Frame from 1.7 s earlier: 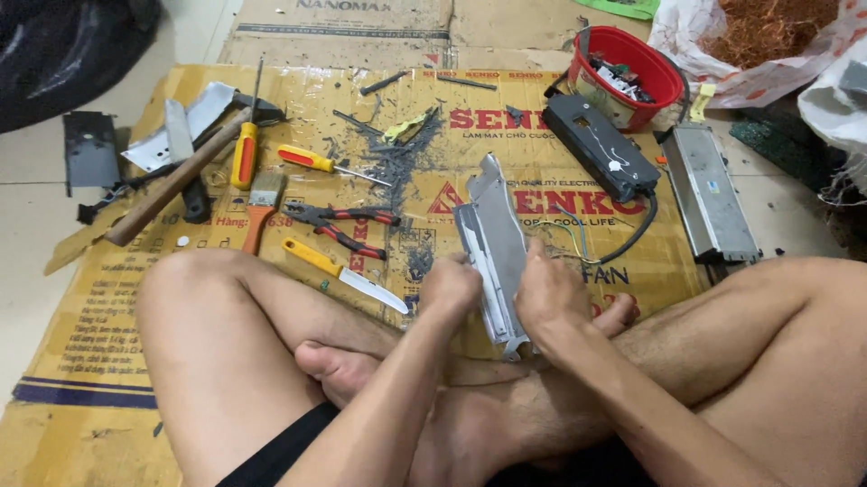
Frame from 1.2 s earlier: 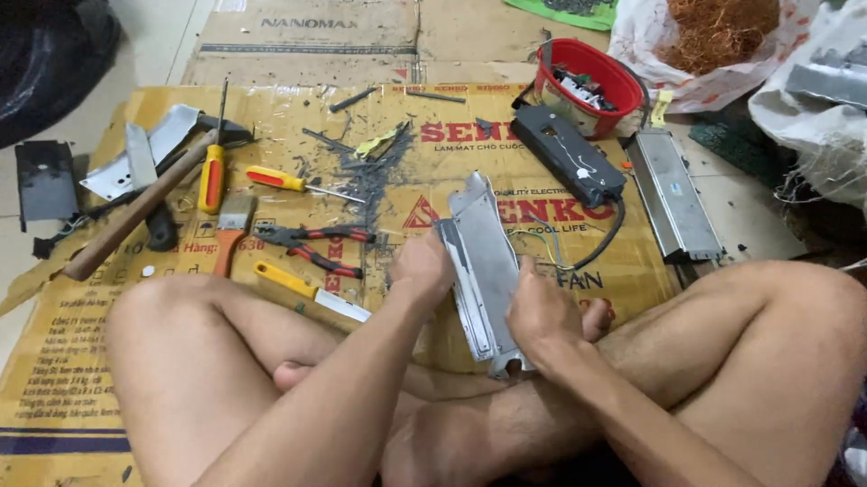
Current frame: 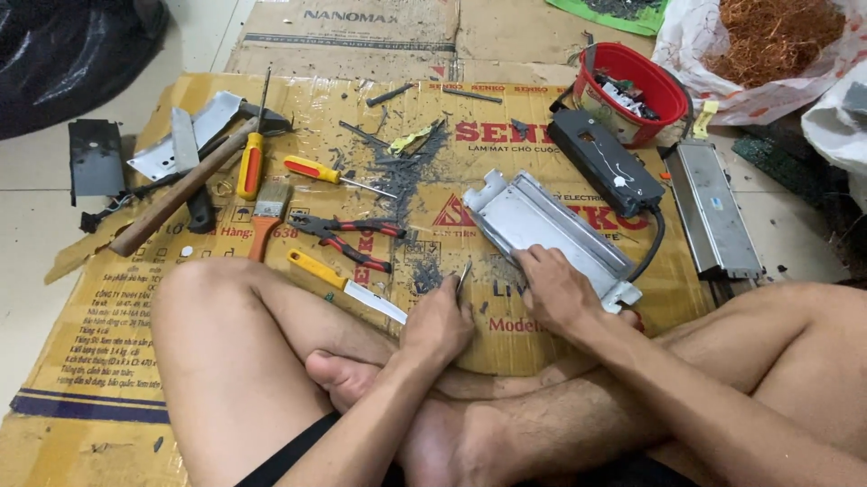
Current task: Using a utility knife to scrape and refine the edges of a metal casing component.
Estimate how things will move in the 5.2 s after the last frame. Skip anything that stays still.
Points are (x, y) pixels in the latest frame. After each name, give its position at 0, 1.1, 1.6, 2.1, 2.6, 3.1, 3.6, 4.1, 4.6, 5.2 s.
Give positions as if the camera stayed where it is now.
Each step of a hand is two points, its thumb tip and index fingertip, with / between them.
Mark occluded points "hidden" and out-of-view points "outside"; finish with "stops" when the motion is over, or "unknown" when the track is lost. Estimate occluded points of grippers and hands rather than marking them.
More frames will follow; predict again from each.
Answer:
silver metal casing: (545, 239) (541, 245) (551, 241) (546, 246) (562, 244) (580, 233) (530, 243) (556, 226) (528, 245) (548, 236)
yellow-handled utility knife: (344, 284) (344, 284) (344, 284) (344, 284) (344, 284) (360, 282) (392, 225) (399, 292) (400, 298) (401, 307)
wooden-handled chisel: (462, 277) (461, 280) (462, 282) (455, 282) (425, 261) (316, 241) stops
left hand: (467, 311)/(458, 290) (468, 311)/(460, 292) (470, 310)/(461, 290) (465, 304)/(463, 297) (428, 271)/(429, 269) (376, 299)/(381, 285) (400, 231)/(404, 221) (446, 249)/(435, 266) (460, 278)/(442, 295) (465, 267)/(446, 285)
right hand: (532, 286)/(517, 255) (501, 262)/(500, 255) (508, 255)/(511, 252) (513, 258)/(516, 267) (537, 252)/(518, 254) (552, 250)/(529, 255) (554, 262)/(524, 298) (560, 253)/(538, 263) (532, 264)/(518, 271) (544, 265)/(524, 273)

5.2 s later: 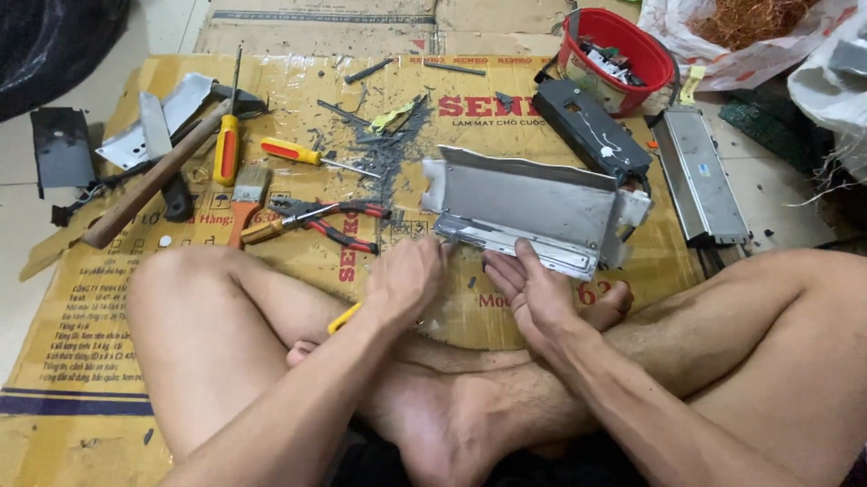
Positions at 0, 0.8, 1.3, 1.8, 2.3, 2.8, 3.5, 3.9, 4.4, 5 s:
silver metal casing: (528, 210) (527, 212) (528, 217) (523, 218) (510, 217) stops
yellow-handled utility knife: (382, 289) (380, 281) (379, 275) (389, 298) (376, 302) (375, 304) (372, 300) (372, 300) (391, 308) (381, 303)
left hand: (447, 246)/(429, 265) (429, 249)/(420, 268) (441, 242)/(425, 263) (444, 257)/(431, 265) (448, 271)/(431, 287) (443, 260)/(431, 277) (429, 260)/(419, 274) (434, 259)/(421, 279) (450, 264)/(433, 275) (440, 260)/(427, 280)
right hand: (525, 239)/(507, 249) (523, 240)/(504, 252) (523, 243)/(508, 252) (520, 246)/(501, 257) (510, 247)/(492, 258) stops

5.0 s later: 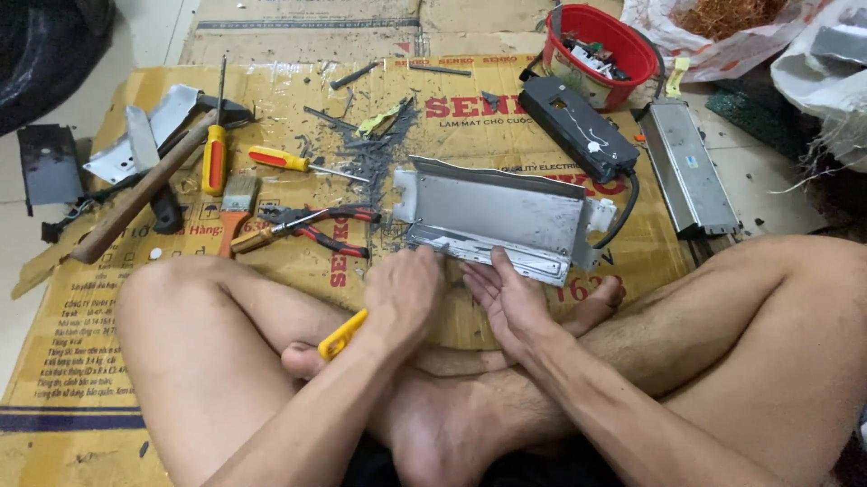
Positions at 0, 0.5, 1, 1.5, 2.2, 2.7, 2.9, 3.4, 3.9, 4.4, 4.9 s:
silver metal casing: (497, 218) (496, 217) (498, 218) (495, 226) (486, 239) (490, 232) stops
yellow-handled utility knife: (374, 304) (375, 312) (356, 298) (333, 282) (326, 288) (348, 258) (353, 263) (352, 272) (369, 287) (367, 288) (356, 280)
left hand: (433, 260)/(420, 280) (431, 263)/(425, 286) (403, 257)/(401, 275) (383, 247)/(385, 262) (385, 256)/(386, 261) (401, 240)/(399, 247) (403, 241)/(400, 249) (403, 246)/(400, 255) (423, 255)/(421, 269) (419, 260)/(417, 272) (401, 245)/(400, 263)
right hand: (501, 245)/(482, 257) (497, 245)/(480, 257) (499, 245)/(482, 257) (476, 247)/(479, 252) (460, 269)/(503, 184) (504, 231)/(526, 204) (506, 233)/(517, 206) (505, 228)/(518, 216) stops

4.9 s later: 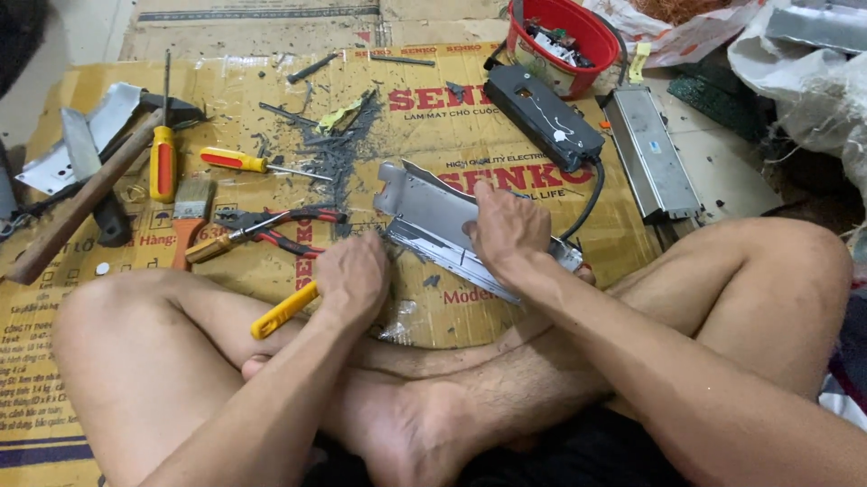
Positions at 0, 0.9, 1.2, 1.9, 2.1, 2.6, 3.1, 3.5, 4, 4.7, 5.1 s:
yellow-handled utility knife: (322, 285) (323, 283) (332, 291) (338, 295) (338, 294) (342, 296) (339, 299) (337, 297) (338, 291) (319, 285) (320, 273)
left hand: (368, 247)/(369, 265) (378, 249)/(376, 270) (385, 255)/(378, 272) (392, 259)/(389, 274) (389, 256)/(384, 272) (398, 258)/(392, 276) (385, 254)/(384, 276) (386, 253)/(383, 276) (388, 257)/(381, 272) (368, 248)/(368, 262) (376, 256)/(375, 268)

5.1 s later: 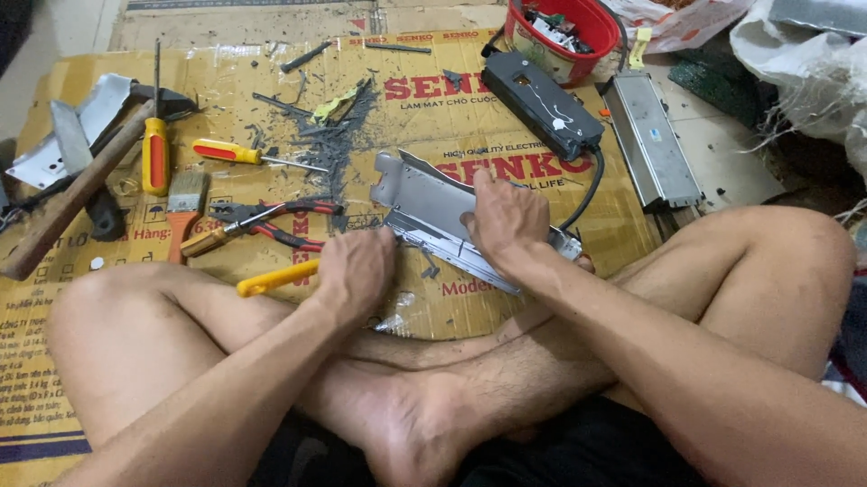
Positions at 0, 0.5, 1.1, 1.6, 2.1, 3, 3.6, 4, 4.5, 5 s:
yellow-handled utility knife: (320, 266) (304, 258) (295, 238) (324, 210) (339, 279) (343, 284) stops
left hand: (376, 249)/(374, 262) (364, 237)/(363, 252) (352, 233)/(359, 237) (373, 237)/(376, 236) (398, 257)/(395, 266) (400, 251)/(399, 272) (393, 253)/(394, 272) (394, 253)/(393, 267) (400, 255)/(401, 276) (392, 249)/(389, 261)

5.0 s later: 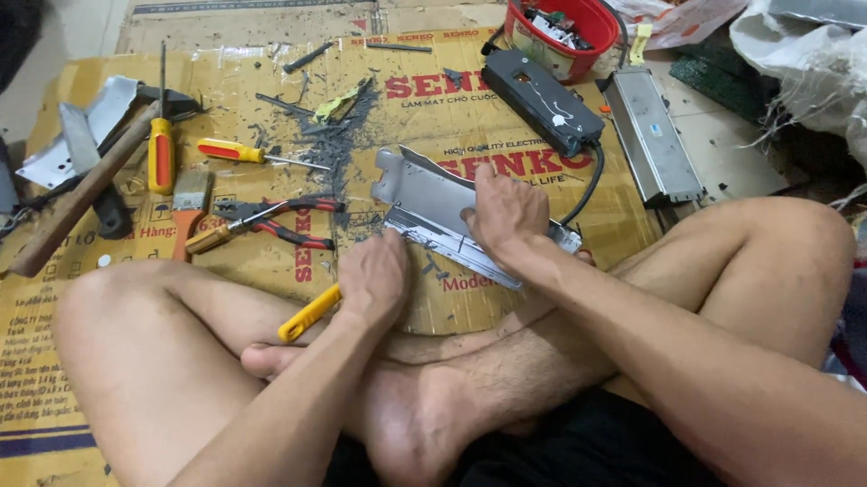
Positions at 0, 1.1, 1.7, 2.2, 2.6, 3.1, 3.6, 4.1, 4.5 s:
left hand: (391, 246)/(389, 258) (392, 249)/(393, 265) (404, 251)/(403, 265) (409, 257)/(405, 274) (406, 255)/(406, 275) (410, 253)/(405, 271) (406, 256)/(402, 270) (399, 254)/(397, 273) (404, 248)/(403, 265)

